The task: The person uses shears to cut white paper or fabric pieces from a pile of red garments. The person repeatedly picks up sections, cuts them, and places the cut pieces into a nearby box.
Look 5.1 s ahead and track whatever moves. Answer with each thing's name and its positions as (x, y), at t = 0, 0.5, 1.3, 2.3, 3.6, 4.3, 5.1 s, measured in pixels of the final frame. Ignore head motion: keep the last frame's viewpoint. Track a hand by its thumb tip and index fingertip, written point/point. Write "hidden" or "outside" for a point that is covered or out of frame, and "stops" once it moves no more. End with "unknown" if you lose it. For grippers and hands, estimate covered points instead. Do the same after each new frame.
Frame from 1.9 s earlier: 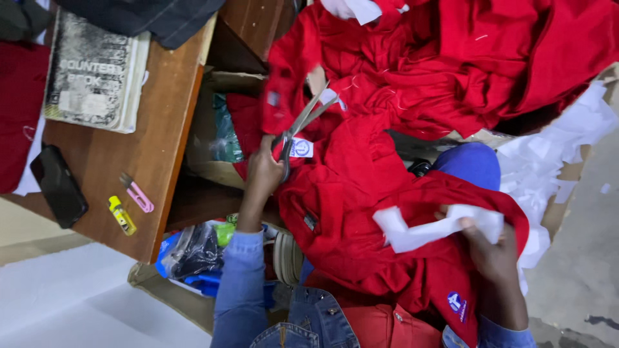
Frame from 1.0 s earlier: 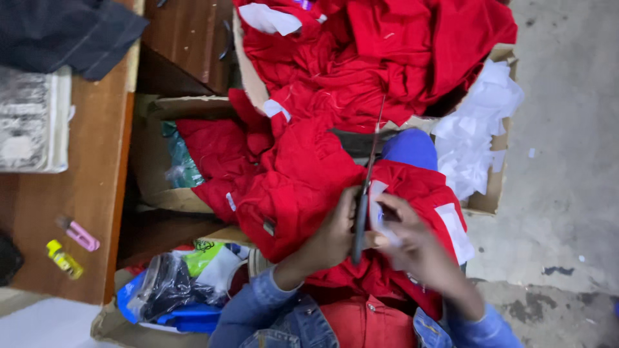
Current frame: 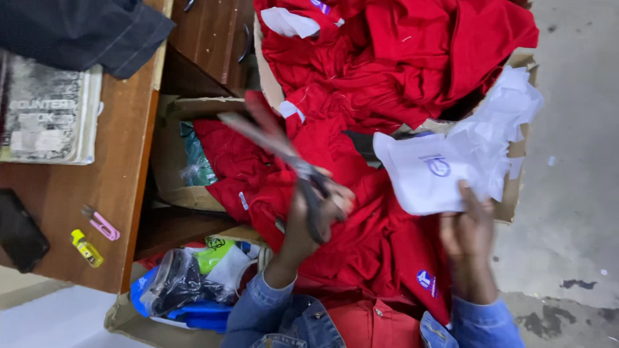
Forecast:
black-handled shears: (300, 168) (316, 169) (346, 164) (363, 248) (350, 244) (355, 244) (354, 247)
white backing sheet: (426, 172) (375, 192) (399, 201) (421, 173) (410, 215) (423, 206) (422, 220)
red polo shirt: (348, 198) (301, 199) (312, 194) (326, 192) (323, 185) stops
left hand: (338, 190)/(329, 175) (346, 201)/(329, 183) (375, 189)/(356, 163) (355, 285)/(354, 263) (317, 254)/(325, 233) (324, 280)/(332, 244) (335, 277)/(335, 259)
right hand: (460, 180)/(463, 172) (396, 227)/(411, 223) (413, 220)/(413, 241) (417, 196)/(425, 178) (456, 205)/(416, 212) (411, 237)/(422, 219) (399, 241)/(406, 240)

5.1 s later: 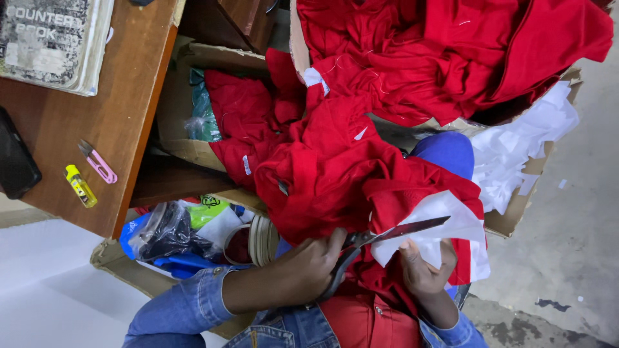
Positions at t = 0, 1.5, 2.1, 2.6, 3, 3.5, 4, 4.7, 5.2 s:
black-handled shears: (365, 240) (351, 242) (382, 154) (349, 253) (349, 247) (358, 235) (361, 234) (351, 240) (350, 249)
white backing sheet: (437, 222) (457, 229) (422, 225) (429, 197) (438, 200) (421, 205) (417, 218) (408, 245) (443, 244)
left hand: (339, 266)/(342, 248) (309, 270)/(329, 250) (395, 202)/(388, 173) (333, 279)/(338, 258) (323, 278)/(333, 255) (334, 270)/(340, 244) (344, 267)/(345, 246) (318, 254)/(332, 237) (310, 272)/(331, 248)
right hand: (407, 239)/(416, 240) (465, 215)/(457, 204) (418, 225)/(420, 239) (433, 194)/(431, 190) (441, 198)/(444, 198) (416, 209)/(416, 216) (405, 221)/(412, 217) (443, 207)/(402, 209) (446, 224)/(447, 224)

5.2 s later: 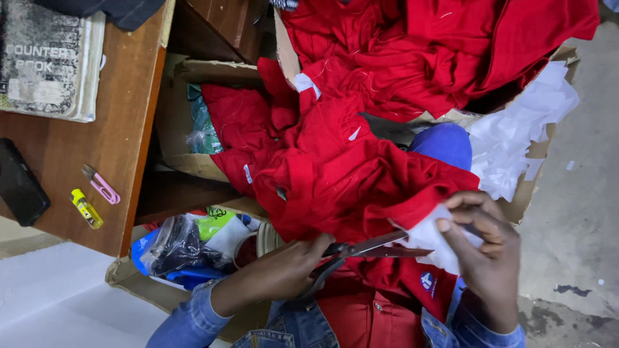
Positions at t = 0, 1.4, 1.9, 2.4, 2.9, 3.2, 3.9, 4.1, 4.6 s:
black-handled shears: (350, 250) (348, 211) (366, 132) (378, 160) (213, 107) (293, 134) (374, 173) (402, 176) (393, 195)
white backing sheet: (440, 240) (379, 254) (487, 214) (511, 167) hidden hidden hidden hidden hidden
red polo shirt: (334, 176) (331, 172) (359, 180) (342, 176) (255, 116) (263, 127) stops
red polo shirt: (411, 277) (411, 277) (411, 277) (411, 277) (411, 277) (411, 277) (329, 186) (332, 183) (344, 188)
red polo shirt: hidden hidden hidden hidden (456, 197) (456, 221) (435, 194) (459, 199) (478, 203)
left hand: (312, 276)/(331, 251) (341, 248)/(336, 228) (358, 166)/(349, 144) (347, 180)/(348, 161) (214, 135)/(197, 121) (307, 157)/(287, 144) (388, 219)/(369, 186) (404, 223)/(384, 188) (399, 236)/(385, 204)
right hand: (441, 220)/(442, 219) (382, 246)/(381, 247) (513, 193)/(514, 189) (534, 167)/(519, 166) (460, 242)/(470, 216) (495, 232)/(489, 231) (481, 187)/(460, 177) (495, 184)/(532, 184) (398, 243)/(404, 231)

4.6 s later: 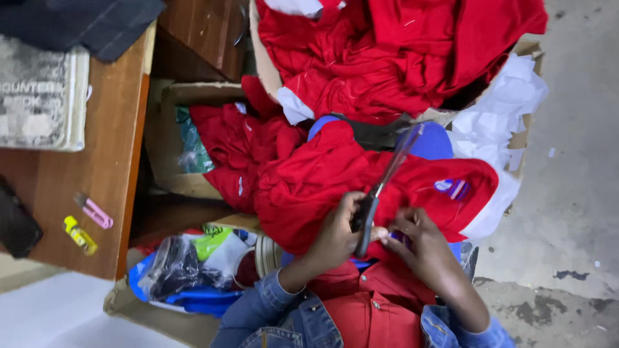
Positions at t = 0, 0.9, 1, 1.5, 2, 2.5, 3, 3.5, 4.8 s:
black-handled shears: (375, 193) (374, 208) (380, 208) (345, 202) (338, 178) (359, 175) (313, 159) (337, 157) (366, 231)
white backing sheet: hidden hidden hidden (361, 253) (379, 242) (391, 160) (371, 164) (392, 164) (431, 154)
red polo shirt: (324, 189) (317, 197) (318, 201) (303, 199) (300, 198) (303, 194) (291, 194) (314, 188) (326, 176)
left hand: (384, 232)/(369, 203) (380, 250)/(368, 220) (385, 249)/(372, 215) (366, 246)/(340, 205) (357, 227)/(355, 191) (369, 206)/(353, 182) (349, 193)/(324, 164) (367, 208)/(357, 175) (359, 267)/(356, 254)
right hand: (386, 240)/(391, 227) (417, 234)/(442, 248) (434, 230)/(448, 250) (387, 215)/(349, 215) (394, 209)/(393, 212) (414, 185)/(421, 176) (376, 231)/(387, 203) (398, 196)/(396, 200) (425, 173)/(418, 179)

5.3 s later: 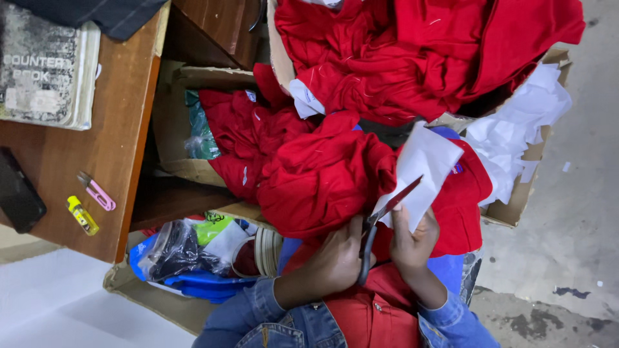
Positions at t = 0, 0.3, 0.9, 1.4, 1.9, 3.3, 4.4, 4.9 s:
black-handled shears: (374, 218) (378, 218) (365, 226) (347, 236) (361, 227) (360, 225) (356, 233) (360, 234)
white backing sheet: (421, 176) (421, 184) (427, 189) (445, 190) (424, 205) (416, 216) (408, 212) (405, 218)
left hand: (368, 256)/(365, 232) (373, 256)/(369, 226) (347, 244)/(347, 228) (328, 262)/(334, 241) (342, 259)/(342, 248) (351, 259)/(341, 243) (332, 263)/(336, 242) (347, 264)/(343, 246)
right hand: (403, 203)/(398, 213) (400, 210)/(396, 229) (450, 198)/(432, 196) (436, 189)/(431, 192) (411, 210)/(428, 234) (400, 224)/(414, 237) (411, 210)/(406, 195) (404, 221)/(403, 217)

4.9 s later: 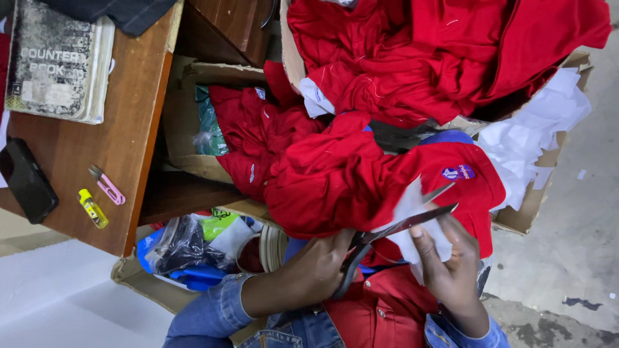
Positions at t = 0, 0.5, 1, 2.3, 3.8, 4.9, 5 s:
black-handled shears: (369, 238) (362, 237) (349, 244) (369, 211) (304, 145) (382, 159) (364, 155)
white backing sheet: (418, 224) (420, 247) (471, 229) (385, 249) (555, 192) hidden hidden
red polo shirt: (332, 178) (337, 178) (339, 177) (328, 177) (279, 100) (301, 115) (301, 115)
red polo shirt: (464, 189) (464, 189) (464, 189) (464, 189) (464, 189) (475, 213) (454, 212)
left hand: (356, 268)/(352, 249) (322, 254)/(339, 230) (306, 265)/(328, 247) (349, 248)/(352, 225) (310, 167)/(301, 151) (404, 209)/(391, 183) (392, 195)/(380, 179)
right hand: (416, 228)/(416, 223) (427, 212)/(422, 208) (461, 212)/(462, 210) (386, 237)/(396, 252) (555, 188)/(561, 194) (408, 208)/(401, 198) (406, 211)/(398, 201)

